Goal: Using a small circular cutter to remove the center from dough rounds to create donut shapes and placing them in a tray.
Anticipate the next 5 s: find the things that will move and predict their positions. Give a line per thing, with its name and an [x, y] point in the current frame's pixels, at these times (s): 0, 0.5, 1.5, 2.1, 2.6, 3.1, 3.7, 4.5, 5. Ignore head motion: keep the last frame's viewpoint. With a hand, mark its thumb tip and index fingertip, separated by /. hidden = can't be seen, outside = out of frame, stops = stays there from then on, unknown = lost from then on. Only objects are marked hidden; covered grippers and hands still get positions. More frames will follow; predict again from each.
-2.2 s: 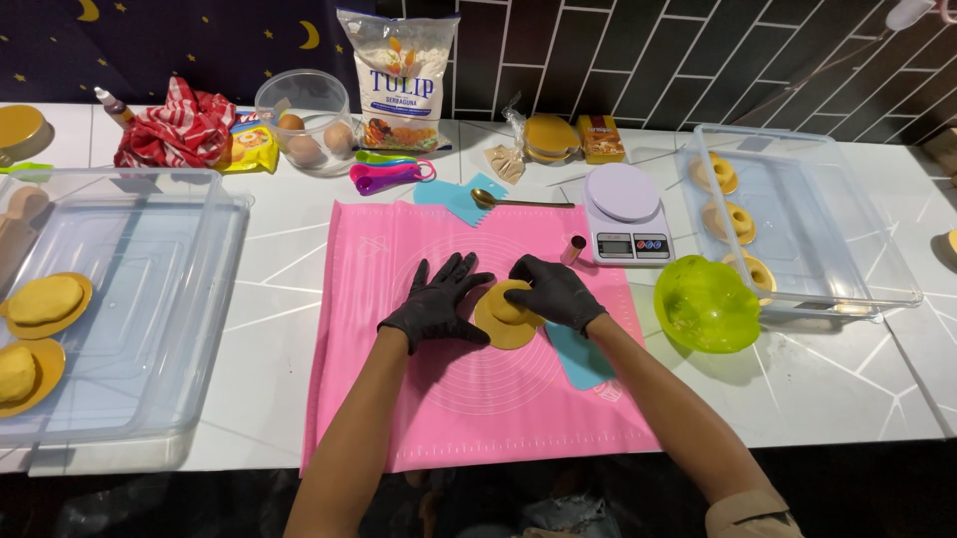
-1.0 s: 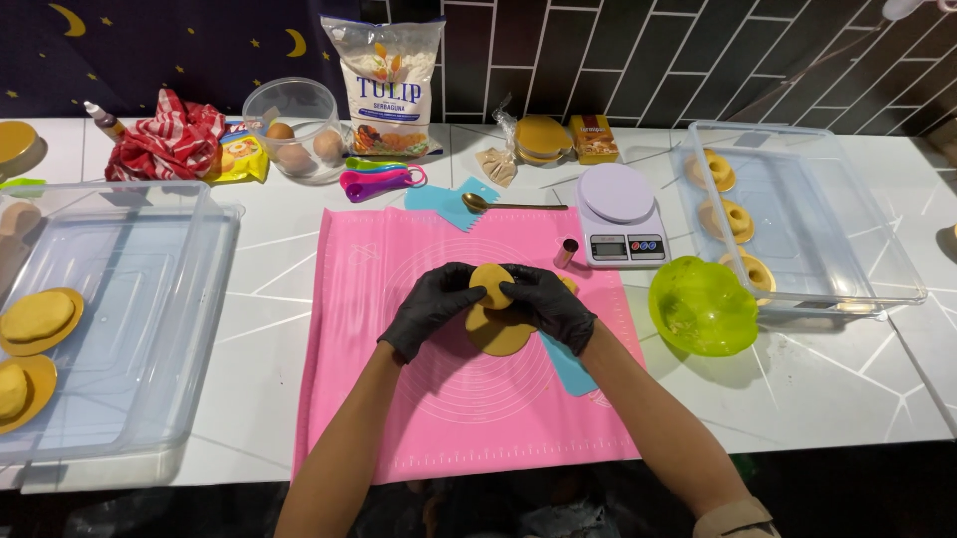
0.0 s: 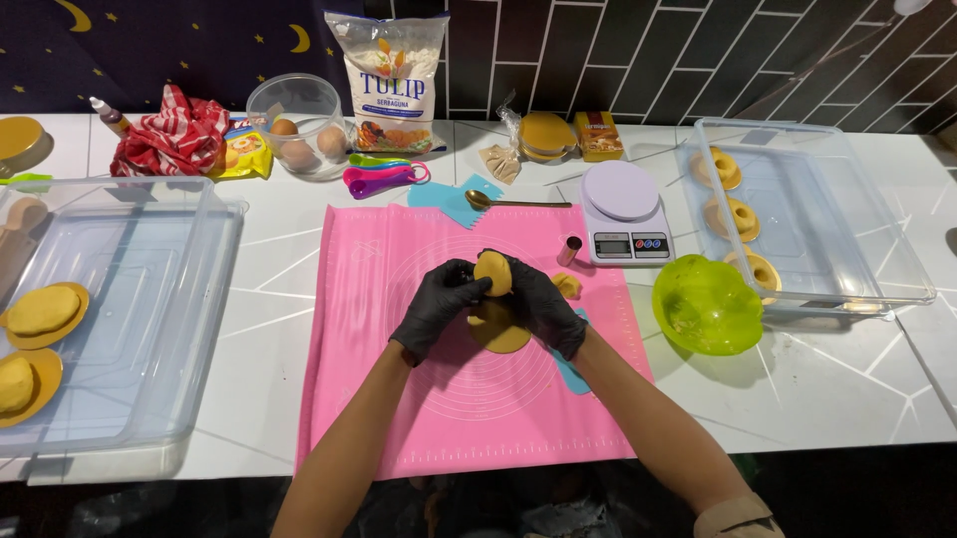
yellow dough piece: [492, 273] [509, 286] [498, 276] [511, 292] [507, 282] [534, 301] [524, 284] [506, 270] [501, 285]
left hand: [496, 284]/[482, 270] [449, 248]/[449, 259] stops
right hand: [503, 262]/[487, 252] [513, 264]/[497, 260] [506, 255]/[488, 262] [508, 266]/[502, 264] [495, 283]/[491, 247] [536, 246]/[528, 289] [540, 244]/[505, 252] [524, 249]/[491, 260] [496, 277]/[492, 255]

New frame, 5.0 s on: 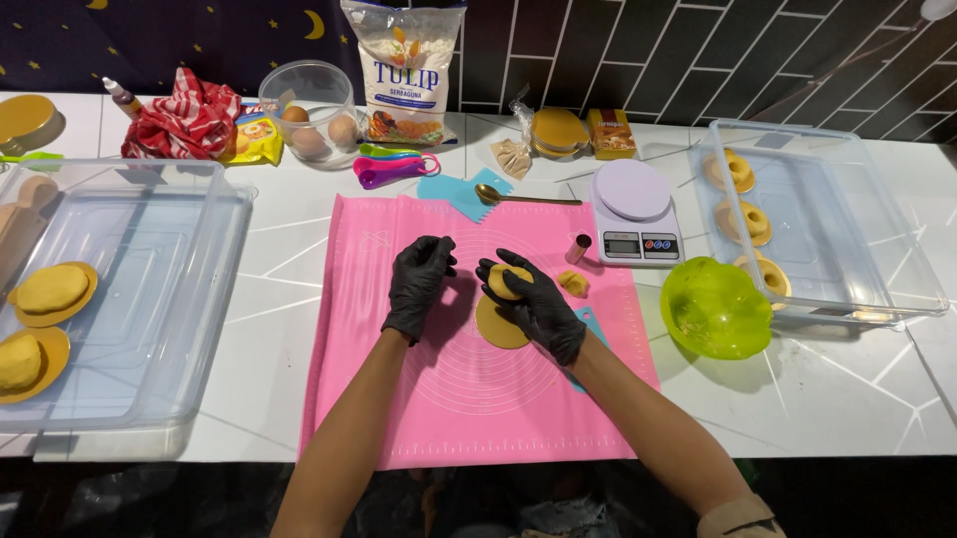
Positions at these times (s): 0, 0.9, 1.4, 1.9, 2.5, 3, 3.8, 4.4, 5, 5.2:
yellow dough piece: [508, 281] [515, 277] [513, 291] [513, 295] [507, 283] [520, 287] [534, 308] [527, 289] [509, 280] [523, 279]
right hand: [504, 273]/[500, 250] [520, 257]/[515, 246] [531, 252]/[502, 256] [516, 266]/[499, 259] [515, 268]/[510, 263] [523, 263]/[506, 249] [549, 247]/[542, 286] [532, 252]/[515, 258] [522, 258]/[508, 250] [539, 247]/[506, 249]

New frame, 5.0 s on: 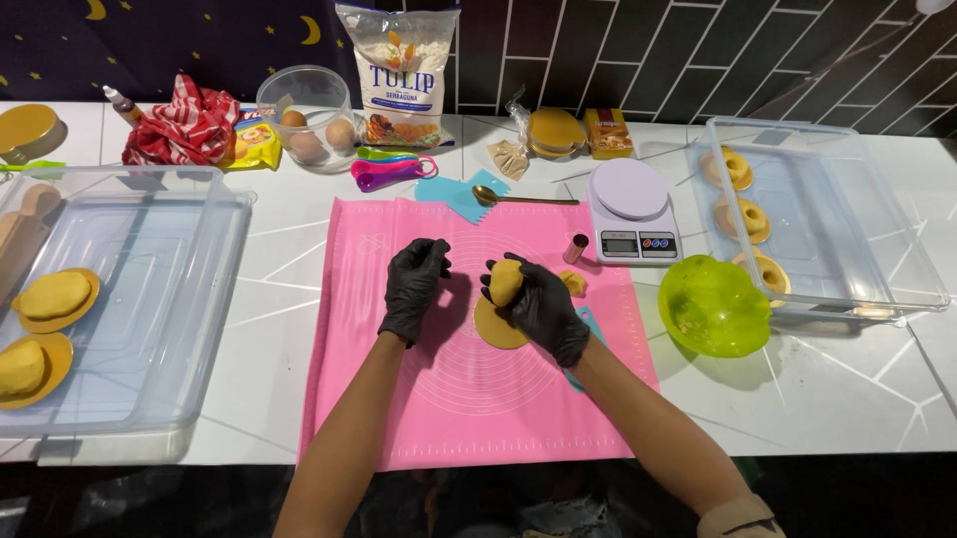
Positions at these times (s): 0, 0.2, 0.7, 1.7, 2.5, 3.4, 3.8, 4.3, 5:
yellow dough piece: [505, 281] [519, 280] [534, 307] [529, 310] [522, 303] [528, 282] [537, 313] [505, 285] [491, 341]
right hand: [517, 258]/[504, 251] [534, 247]/[502, 249] [546, 252]/[536, 279] [531, 250]/[538, 291] [530, 251]/[524, 281] [543, 248]/[503, 258] [529, 254]/[535, 292] [510, 267]/[499, 260] [509, 269]/[510, 248]

